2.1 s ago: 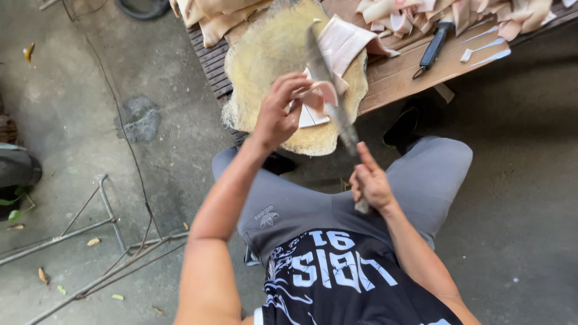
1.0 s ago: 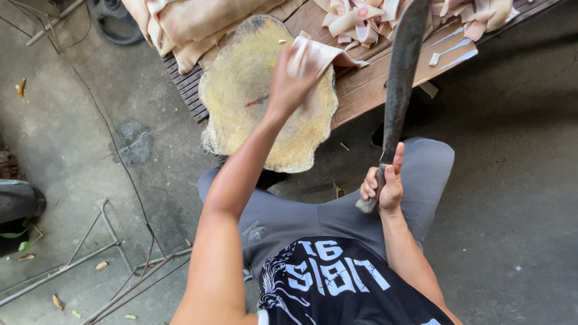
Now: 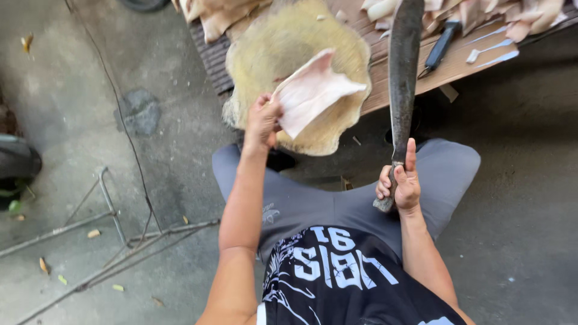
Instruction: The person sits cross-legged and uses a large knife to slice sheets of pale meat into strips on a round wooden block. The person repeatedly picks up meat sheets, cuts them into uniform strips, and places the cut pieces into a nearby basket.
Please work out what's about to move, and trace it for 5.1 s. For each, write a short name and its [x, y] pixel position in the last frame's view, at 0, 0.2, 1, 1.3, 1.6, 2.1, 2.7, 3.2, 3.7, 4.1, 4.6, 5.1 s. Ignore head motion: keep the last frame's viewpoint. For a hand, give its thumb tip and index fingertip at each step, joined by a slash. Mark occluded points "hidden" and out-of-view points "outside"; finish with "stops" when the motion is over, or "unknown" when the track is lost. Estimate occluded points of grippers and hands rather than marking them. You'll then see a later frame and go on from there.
large knife: [403, 95] [356, 96] [311, 93] [329, 94] [330, 94] [317, 86] [314, 103] [291, 122] [294, 105] [319, 109] [427, 104] [410, 96]
small pale meat sheet: [313, 92] [292, 107] [288, 110] [284, 114] [287, 112] [286, 118] [285, 124] [289, 123] [288, 122] [298, 128] [299, 125] [308, 122]
left hand: [280, 104]/[273, 103] [257, 121]/[258, 118] [256, 126]/[257, 117] [260, 125]/[262, 116] [264, 124]/[265, 115] [267, 119]/[267, 112] [275, 124]/[274, 123] [273, 124]/[273, 122] [259, 124]/[260, 122] [280, 133]/[291, 106] [305, 115]/[351, 89] [316, 118]/[330, 88]
right hand: [400, 169]/[413, 142] [374, 175]/[380, 148] [348, 162]/[344, 142] [358, 155]/[356, 131] [356, 175]/[358, 155] [350, 167]/[348, 141] [345, 166]/[343, 142] [325, 175]/[319, 154] [329, 186]/[330, 169] [343, 172]/[348, 144] [405, 181]/[425, 153] [394, 166]/[410, 142]

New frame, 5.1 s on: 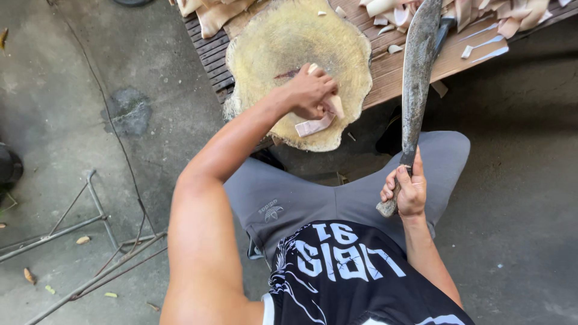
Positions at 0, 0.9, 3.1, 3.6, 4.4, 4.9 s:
large knife: [415, 99] [508, 84] [439, 116] [376, 115] [323, 104] [362, 101]
bunch of pale meat strips: [325, 97] [424, 8] hidden hidden hidden hidden
long pale meat sheet: hidden hidden outside [305, 102] [308, 107] [304, 112]
left hand: [321, 123]/[333, 92] [436, 2]/[433, 3] outside [247, 139]/[251, 140] [234, 153]/[233, 142] [231, 155]/[228, 142]
right hand: [401, 169]/[416, 144] [451, 171]/[471, 149] [425, 182]/[425, 156] [384, 179]/[385, 157] [347, 164]/[347, 140] [363, 181]/[375, 165]

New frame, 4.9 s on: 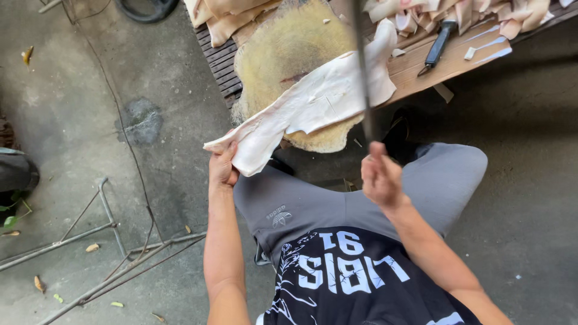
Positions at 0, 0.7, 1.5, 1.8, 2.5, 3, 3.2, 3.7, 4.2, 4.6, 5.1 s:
large knife: [365, 81] [320, 65] [313, 100] [332, 79] [320, 83] [301, 102] [315, 89] [301, 113] [320, 86] [313, 91] [311, 100]
long pale meat sheet: [309, 103] [278, 122] [274, 124] [271, 125] [264, 129] [257, 133] [270, 129] [269, 132] [290, 119] [288, 114] [283, 116]
bunch of pale meat strips: hidden hidden hidden [331, 91] [320, 84] [310, 85] [313, 86] [322, 82] [332, 75] [313, 83] [313, 83]
left hand: [236, 143]/[235, 131] [247, 145]/[246, 135] [241, 145]/[240, 132] [242, 143]/[241, 130] [244, 145]/[243, 130] [245, 145]/[245, 133] [257, 141]/[256, 131] [256, 139]/[254, 127] [272, 123]/[265, 115] [267, 120]/[261, 121] [265, 123]/[260, 115]
right hand: [366, 163]/[377, 144] [357, 128]/[356, 102] [349, 161]/[346, 141] [361, 155]/[360, 129] [355, 160]/[354, 135] [343, 159]/[337, 141] [350, 163]/[349, 139] [346, 170]/[339, 150] [352, 157]/[352, 135] [352, 165]/[353, 143] [350, 161]/[349, 139]

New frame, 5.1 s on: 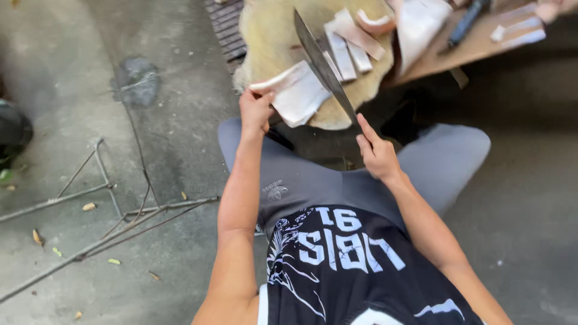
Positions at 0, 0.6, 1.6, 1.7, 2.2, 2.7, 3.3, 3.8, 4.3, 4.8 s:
large knife: [330, 78] [317, 85] [322, 67] [330, 71] [294, 84] [297, 109] [341, 74] [309, 120] [300, 100] [301, 107]
long pale meat sheet: [296, 93] [303, 99] [298, 96] [295, 94] [294, 94] [279, 104] [303, 114] [298, 106] [300, 107] [301, 110]
bunch of pale meat strips: [354, 43] [354, 43] [354, 43] [354, 43] [354, 43] [354, 43] [363, 61] stops
left hand: [277, 98]/[272, 90] [283, 94]/[279, 92] [276, 89]/[274, 82] [275, 95]/[271, 88] [286, 90]/[275, 84] [266, 91]/[269, 92] [308, 120]/[312, 121] [301, 112]/[301, 114] [305, 111]/[301, 117] [302, 118]/[299, 122]
right hand: [362, 146]/[364, 123] [350, 157]/[349, 138] [349, 141]/[349, 115] [356, 156]/[361, 128] [326, 153]/[324, 130] [330, 170]/[326, 148] [357, 140]/[361, 116] [346, 181]/[341, 160] [338, 164]/[333, 141] [345, 163]/[338, 142]

